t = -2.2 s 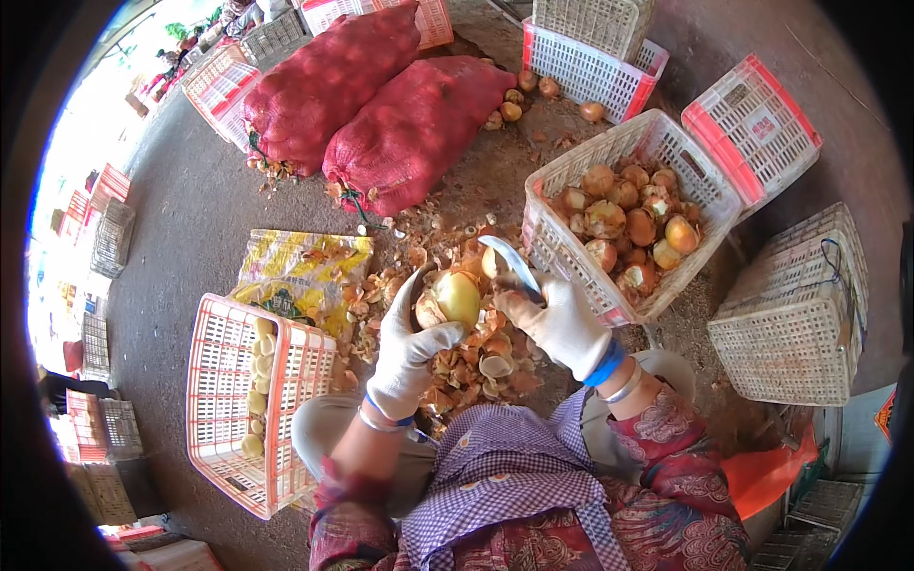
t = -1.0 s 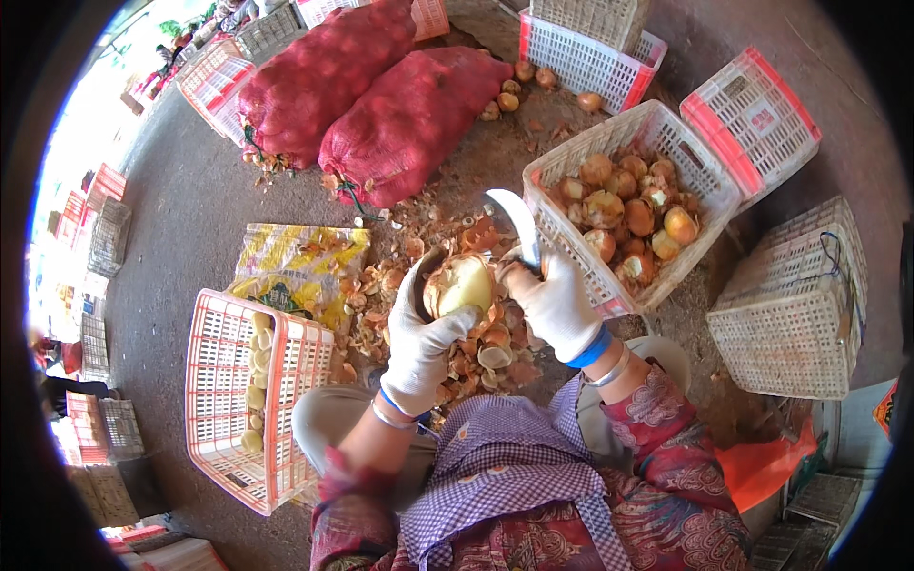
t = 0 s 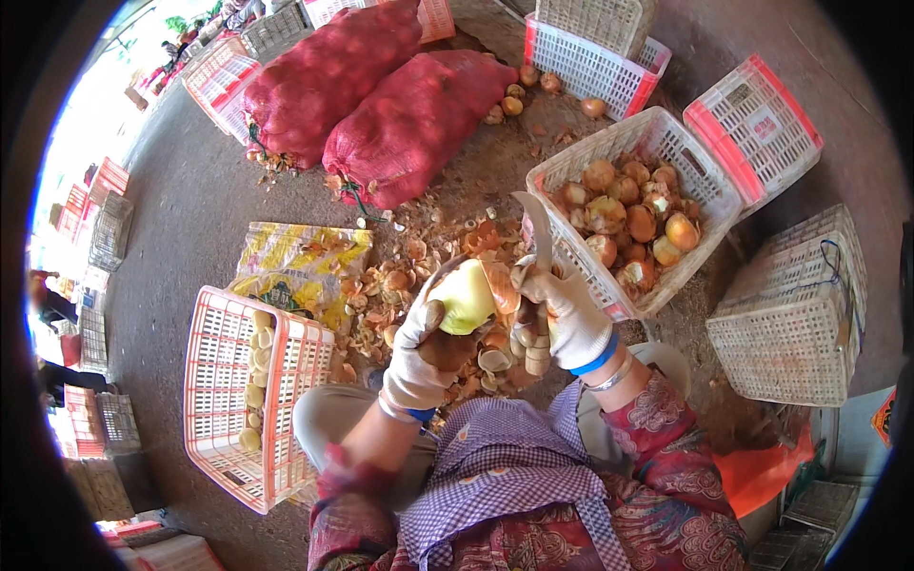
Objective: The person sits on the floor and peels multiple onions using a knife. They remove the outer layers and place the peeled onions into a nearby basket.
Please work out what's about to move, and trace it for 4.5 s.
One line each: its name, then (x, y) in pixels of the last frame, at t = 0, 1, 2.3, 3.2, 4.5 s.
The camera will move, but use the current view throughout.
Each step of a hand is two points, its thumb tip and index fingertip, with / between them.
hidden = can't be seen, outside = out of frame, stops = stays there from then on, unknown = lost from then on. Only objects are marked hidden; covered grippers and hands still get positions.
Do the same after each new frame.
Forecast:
curved knife with wooden handle: (543, 257) (492, 301) (521, 276) (522, 274) (558, 259)
onion: (466, 295) (441, 284) (459, 299) (471, 321) (462, 287)
left hand: (433, 308)/(462, 260) (448, 309)/(437, 249) (472, 327)/(447, 259) (499, 364)/(467, 272) (444, 282)/(467, 268)
right hand: (522, 276)/(510, 280) (503, 314)/(503, 279) (493, 300)/(487, 271) (503, 292)/(488, 273) (529, 266)/(524, 267)

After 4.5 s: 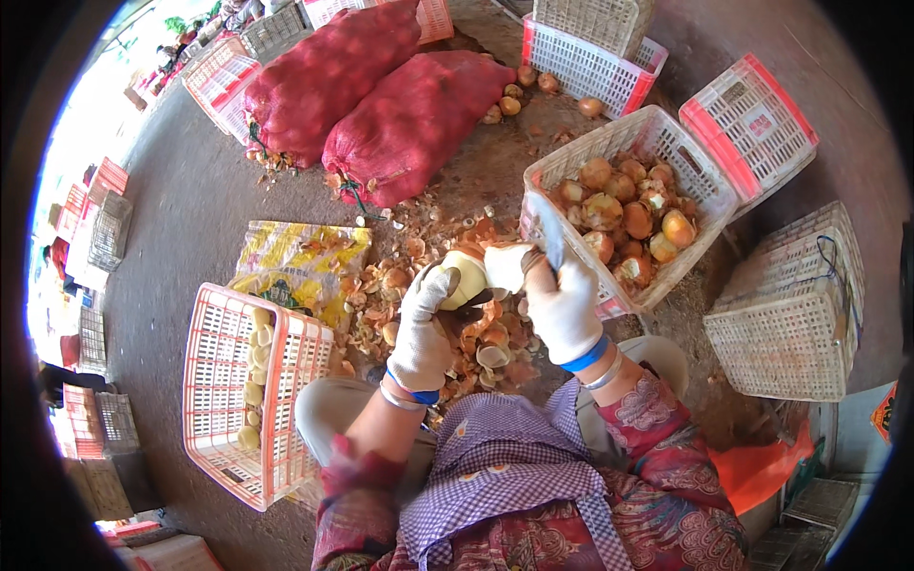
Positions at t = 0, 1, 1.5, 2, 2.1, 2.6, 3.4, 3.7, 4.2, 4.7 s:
curved knife with wooden handle: (554, 251) (505, 278) (539, 247) (549, 250) (555, 248) (568, 242) (595, 235) (536, 257) (498, 268) (486, 291)
onion: (460, 280) (463, 299) (473, 311) (468, 301) (464, 300) (455, 302) (442, 305) (424, 297) (461, 299) (439, 284)
peeled onion half: hidden hidden hidden hidden hidden hidden hidden hidden (456, 329) (301, 304)
left hand: (443, 274)/(465, 261) (457, 303)/(463, 272) (460, 321)/(464, 267) (447, 282)/(477, 275) (446, 283)/(476, 276) (422, 286)/(466, 271) (387, 280)/(452, 275) (377, 275)/(441, 268) (419, 289)/(470, 289) (267, 307)/(301, 282)
right hand: (525, 258)/(521, 260) (480, 290)/(476, 258) (517, 258)/(508, 261) (525, 252)/(517, 256) (529, 251)/(519, 258) (547, 243)/(534, 254) (593, 214)/(566, 231) (513, 268)/(507, 259) (468, 276)/(459, 273) (467, 263)/(440, 275)

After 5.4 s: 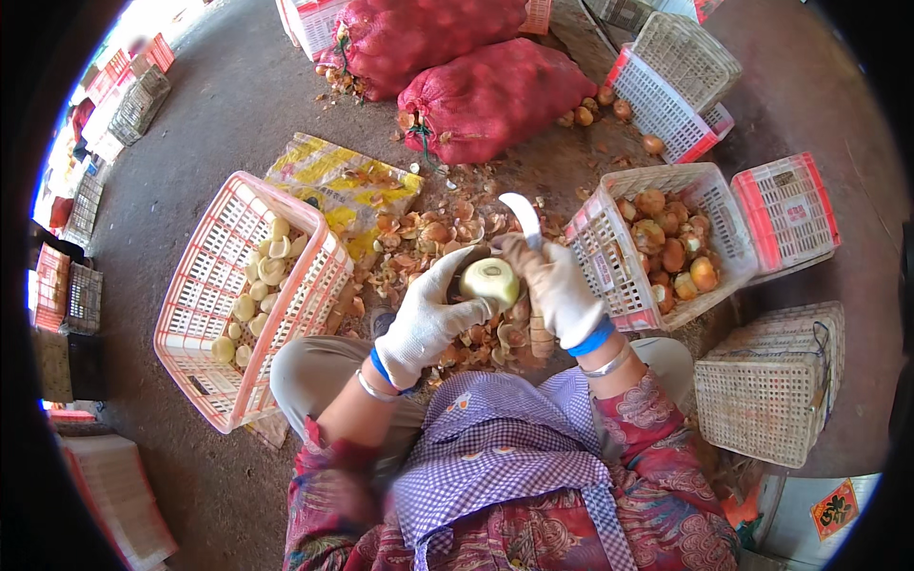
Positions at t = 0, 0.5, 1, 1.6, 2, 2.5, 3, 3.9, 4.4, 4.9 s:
curved knife with wooden handle: (534, 248) (532, 292) (528, 292) (523, 292) (537, 301) (568, 291) (587, 264) (518, 235) (495, 243) (508, 259)
onion: (488, 284) (482, 259) (496, 266) (504, 272) (510, 273) (524, 283) (526, 293) (457, 267) (448, 249) (443, 275)
left hand: (494, 309)/(482, 249) (494, 277)/(469, 227) (505, 286)/(482, 236) (510, 294)/(493, 247) (501, 280)/(510, 254) (518, 307)/(513, 262) (508, 326)/(515, 274) (436, 277)/(443, 247) (448, 268)/(452, 244) (442, 274)/(450, 252)
right hand: (515, 236)/(496, 246) (519, 309)/(534, 246) (517, 308)/(535, 242) (517, 307)/(536, 241) (523, 318)/(523, 265) (528, 303)/(538, 243) (559, 274)/(537, 265) (496, 241)/(478, 253) (469, 250)/(457, 243) (485, 273)/(483, 276)

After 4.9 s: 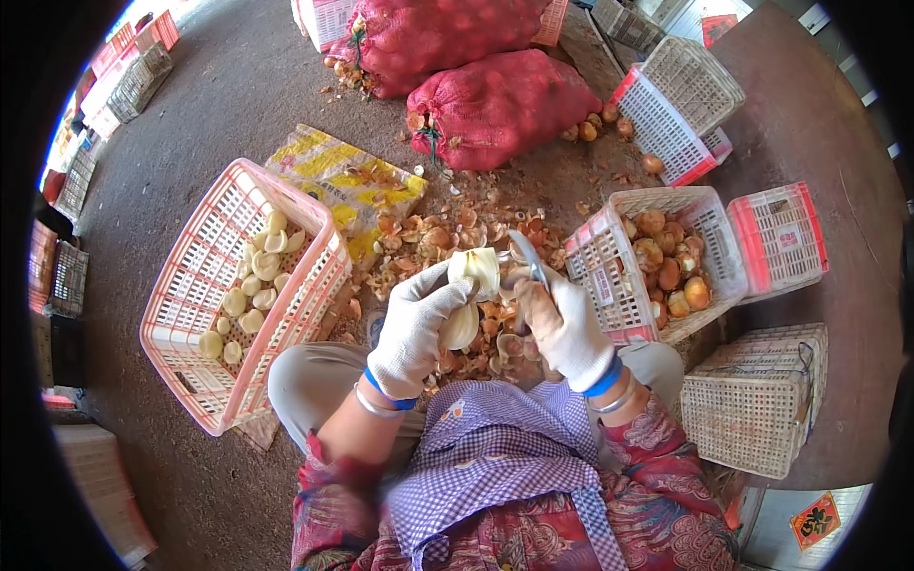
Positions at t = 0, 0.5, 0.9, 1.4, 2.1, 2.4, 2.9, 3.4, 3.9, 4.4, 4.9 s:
curved knife with wooden handle: (537, 274) (523, 295) (535, 297) (543, 299) (548, 309) (541, 330) (516, 363) (485, 276) (521, 273) (534, 302) (527, 307)
onion: (470, 285) (475, 292) (486, 307) (490, 301) (503, 324) (500, 331) (491, 343) (344, 277) (462, 268) (476, 282) (487, 292)
left hand: (471, 285)/(477, 263) (477, 290)/(484, 271) (489, 303)/(503, 284) (489, 296)/(498, 277) (495, 307)/(519, 297) (490, 311)/(512, 306) (495, 349)/(506, 332) (301, 247)/(341, 225) (466, 291)/(455, 231) (494, 324)/(464, 241) (495, 327)/(476, 250)
right hand: (516, 287)/(509, 289) (509, 315)/(504, 322) (535, 313)/(513, 348) (532, 320)/(522, 332) (544, 322)/(522, 356) (540, 345)/(519, 372) (518, 387)/(513, 399) (464, 301)/(449, 310) (483, 283)/(479, 245) (523, 323)/(515, 301) (519, 328)/(515, 314)

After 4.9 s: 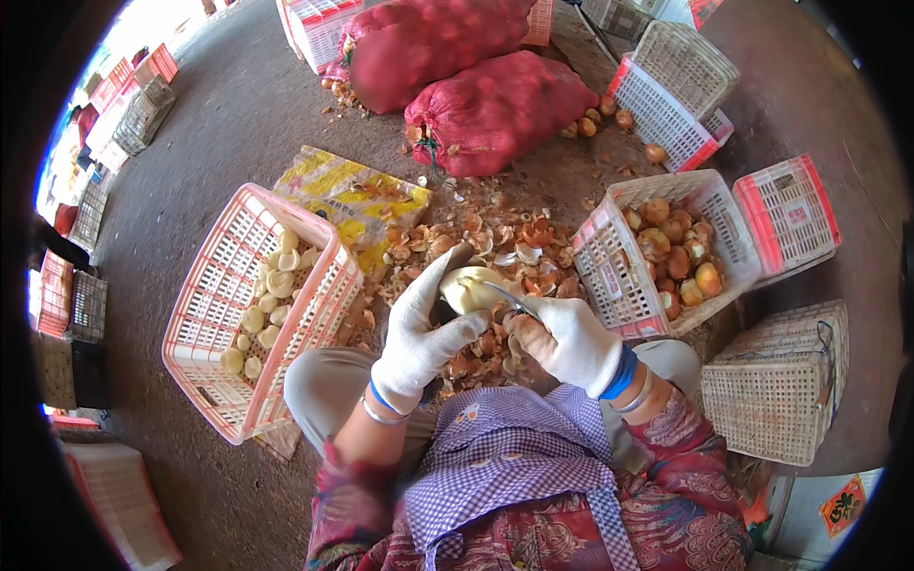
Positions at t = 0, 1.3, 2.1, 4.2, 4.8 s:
curved knife with wooden handle: (517, 303) (544, 316) (546, 323) (529, 322) (535, 321)
onion: (474, 290) (486, 299) (498, 318) (506, 303) (507, 292)
left hand: (483, 323)/(463, 251) (496, 336)/(481, 258) (496, 358)/(501, 271) (508, 336)/(503, 267) (515, 329)/(502, 257)
right hand: (509, 323)/(506, 310) (533, 337)/(535, 334) (535, 347)/(518, 371) (520, 341)/(514, 346) (516, 342)/(507, 363)

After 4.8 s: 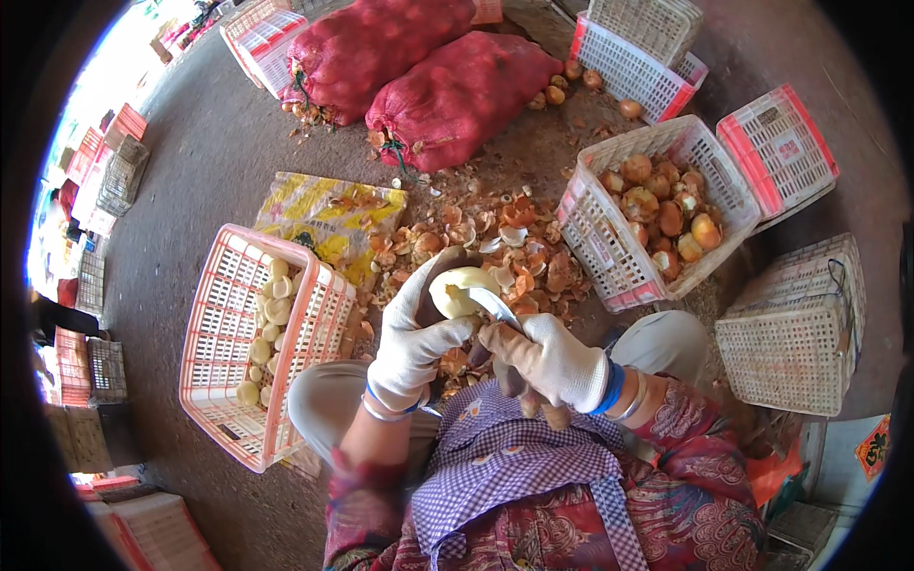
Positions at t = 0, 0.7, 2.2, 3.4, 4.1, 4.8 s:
curved knife with wooden handle: (503, 314) (487, 353) (524, 318) (513, 290) (545, 265) (548, 247)
onion: (463, 291) (463, 283) (488, 295) (492, 296) (499, 305) (505, 316)
left hand: (472, 331)/(456, 254) (480, 314)/(439, 249) (491, 322)/(489, 270) (480, 302)/(499, 283) (499, 312)/(505, 292) (508, 339)/(509, 286)
right hand: (483, 340)/(481, 361) (479, 325)/(444, 362) (528, 330)/(540, 318) (525, 302)/(523, 288) (532, 269)/(541, 271) (526, 261)/(531, 264)

